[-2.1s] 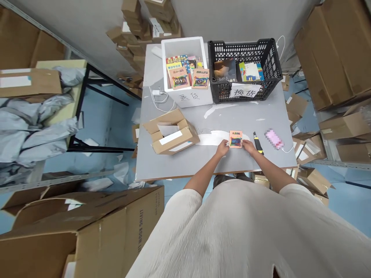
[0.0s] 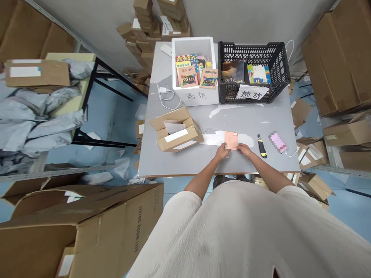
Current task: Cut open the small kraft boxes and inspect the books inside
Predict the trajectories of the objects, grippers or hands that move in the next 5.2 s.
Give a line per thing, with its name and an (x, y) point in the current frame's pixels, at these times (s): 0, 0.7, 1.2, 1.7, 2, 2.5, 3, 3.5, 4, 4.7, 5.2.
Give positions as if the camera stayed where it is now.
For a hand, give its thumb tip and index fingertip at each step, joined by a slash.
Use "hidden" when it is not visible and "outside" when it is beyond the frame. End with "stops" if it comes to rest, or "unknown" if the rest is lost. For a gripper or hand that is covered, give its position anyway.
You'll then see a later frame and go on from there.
small pink book pack: (231, 141) (224, 141) (222, 141) (230, 143) (236, 136) (220, 115) (189, 87) (184, 77) stops
opened kraft box with flaps: (176, 131) (176, 131) (176, 131) (176, 131) (176, 131) (176, 131) (176, 131) (176, 131) (176, 131) (184, 130) (181, 131)
left hand: (231, 150)/(227, 143) (219, 143)/(217, 141) (224, 148)/(219, 144) (229, 149)/(227, 146) (233, 144)/(230, 141) (214, 126)/(214, 118) (186, 100)/(185, 88) (188, 100)/(192, 90) (186, 106)/(189, 98) (168, 142)/(162, 133) (163, 158)/(151, 147)
right hand: (236, 147)/(236, 145) (236, 147)/(235, 146) (228, 151)/(226, 147) (236, 150)/(235, 147) (240, 143)/(239, 141) (226, 121)/(226, 119) (197, 95)/(199, 93) (192, 98)/(189, 90) (196, 104)/(194, 98) (197, 138)/(196, 130) (186, 147)/(188, 141)

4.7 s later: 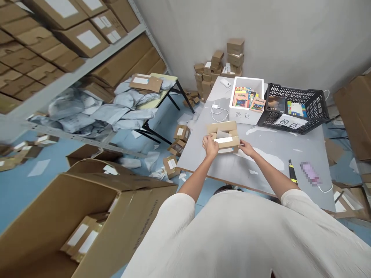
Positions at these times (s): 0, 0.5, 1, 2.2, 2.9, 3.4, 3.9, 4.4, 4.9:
opened kraft box with flaps: (224, 138) (219, 139) (184, 134) (177, 154) stops
taped kraft box with white label: (89, 242) (89, 242) (89, 242) (89, 242) (89, 242) (89, 242) (89, 242) (93, 249) (97, 248)
left hand: (215, 143)/(213, 135) (207, 154)/(202, 144) (161, 159)/(153, 148) (121, 212)/(111, 206) (65, 271)/(60, 264) (66, 271)/(65, 267) (94, 248)/(93, 245) (110, 249)/(106, 245) (113, 247)/(111, 244)
right hand: (237, 146)/(236, 140) (229, 150)/(230, 146) (184, 146)/(189, 136) unknown

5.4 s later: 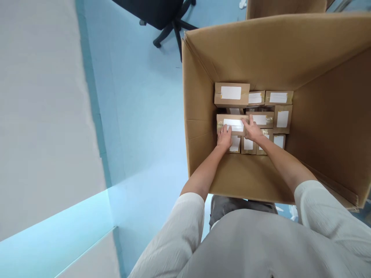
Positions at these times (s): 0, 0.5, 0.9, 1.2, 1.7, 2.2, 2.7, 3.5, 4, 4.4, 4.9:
taped kraft box with white label: (232, 125) (248, 135) (270, 138) (322, 151) outside outside outside outside outside outside outside
left hand: (230, 139)/(231, 126) (242, 149)/(247, 125) (254, 154)/(270, 125) (290, 166)/(359, 138) outside outside outside outside outside outside (276, 191)/(282, 171)
right hand: (241, 139)/(241, 119) (261, 149)/(257, 128) (284, 159)/(287, 130) (325, 183)/outside outside outside outside outside outside outside (330, 209)/(328, 188)

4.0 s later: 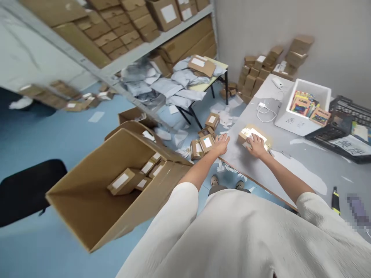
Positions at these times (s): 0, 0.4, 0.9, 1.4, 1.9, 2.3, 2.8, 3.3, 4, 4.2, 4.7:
taped kraft box with white label: (254, 139) (264, 135) stops
taped kraft box with white label: (123, 181) (123, 181) (123, 181) (123, 181) (123, 181) (123, 181) (124, 183) (127, 187) (126, 181) (123, 177) (128, 162)
left hand: (225, 148)/(229, 137) (183, 164)/(183, 151) (129, 200)/(127, 191) (114, 207)/(111, 200) (119, 204)/(117, 199) (127, 197)/(126, 192) (135, 193)/(125, 188) (136, 195)/(126, 190) (125, 193)/(116, 179) (118, 192)/(111, 174) (116, 176)/(114, 154)
right hand: (246, 146)/(247, 139) (205, 154)/(204, 147) (153, 178)/(151, 172) (140, 176)/(137, 172) (140, 178)/(138, 173) (141, 181)/(139, 175) (131, 185)/(128, 176) (136, 188)/(132, 181) (140, 181)/(132, 176) (138, 180)/(131, 172) (144, 171)/(139, 159)

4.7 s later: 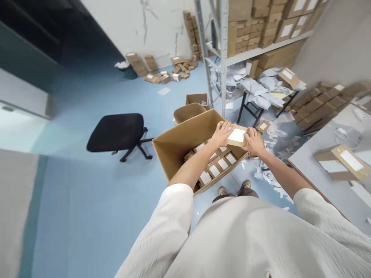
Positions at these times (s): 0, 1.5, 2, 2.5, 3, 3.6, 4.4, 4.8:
taped kraft box with white label: (237, 135) (324, 160) (327, 157) stops
left hand: (225, 143)/(234, 125) (313, 158)/(326, 154) (318, 151)/(328, 150) (295, 153)/(299, 144) (242, 159)/(243, 148) (204, 169)/(203, 162) (200, 166)/(198, 163) (203, 162)/(198, 161)
right hand: (242, 147)/(243, 136) (327, 175)/(335, 166) (329, 168)/(334, 161) (312, 161)/(310, 151) (265, 157)/(261, 148) (231, 153)/(227, 148) (214, 159)/(212, 157) (211, 161)/(210, 160)

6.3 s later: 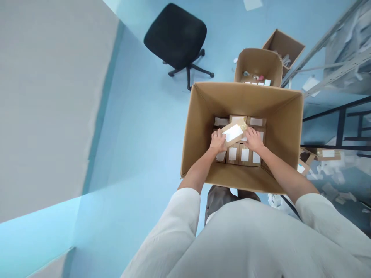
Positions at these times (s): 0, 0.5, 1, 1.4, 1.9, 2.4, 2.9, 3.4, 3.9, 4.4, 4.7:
taped kraft box with white label: (233, 133) (255, 152) (324, 189) (354, 268) outside outside (369, 274) (365, 272) (362, 264) (362, 262) (361, 261)
left hand: (225, 150)/(225, 137) (231, 159)/(245, 151) (285, 177)/(316, 183) (327, 240)/(355, 258) (340, 272)/(352, 275) (359, 277)/(368, 272) outside outside (363, 271)/outside (364, 274)/outside (366, 272)/outside
right hand: (243, 143)/(242, 130) (263, 168)/(266, 147) (315, 214)/(359, 211) outside outside outside outside outside outside outside outside

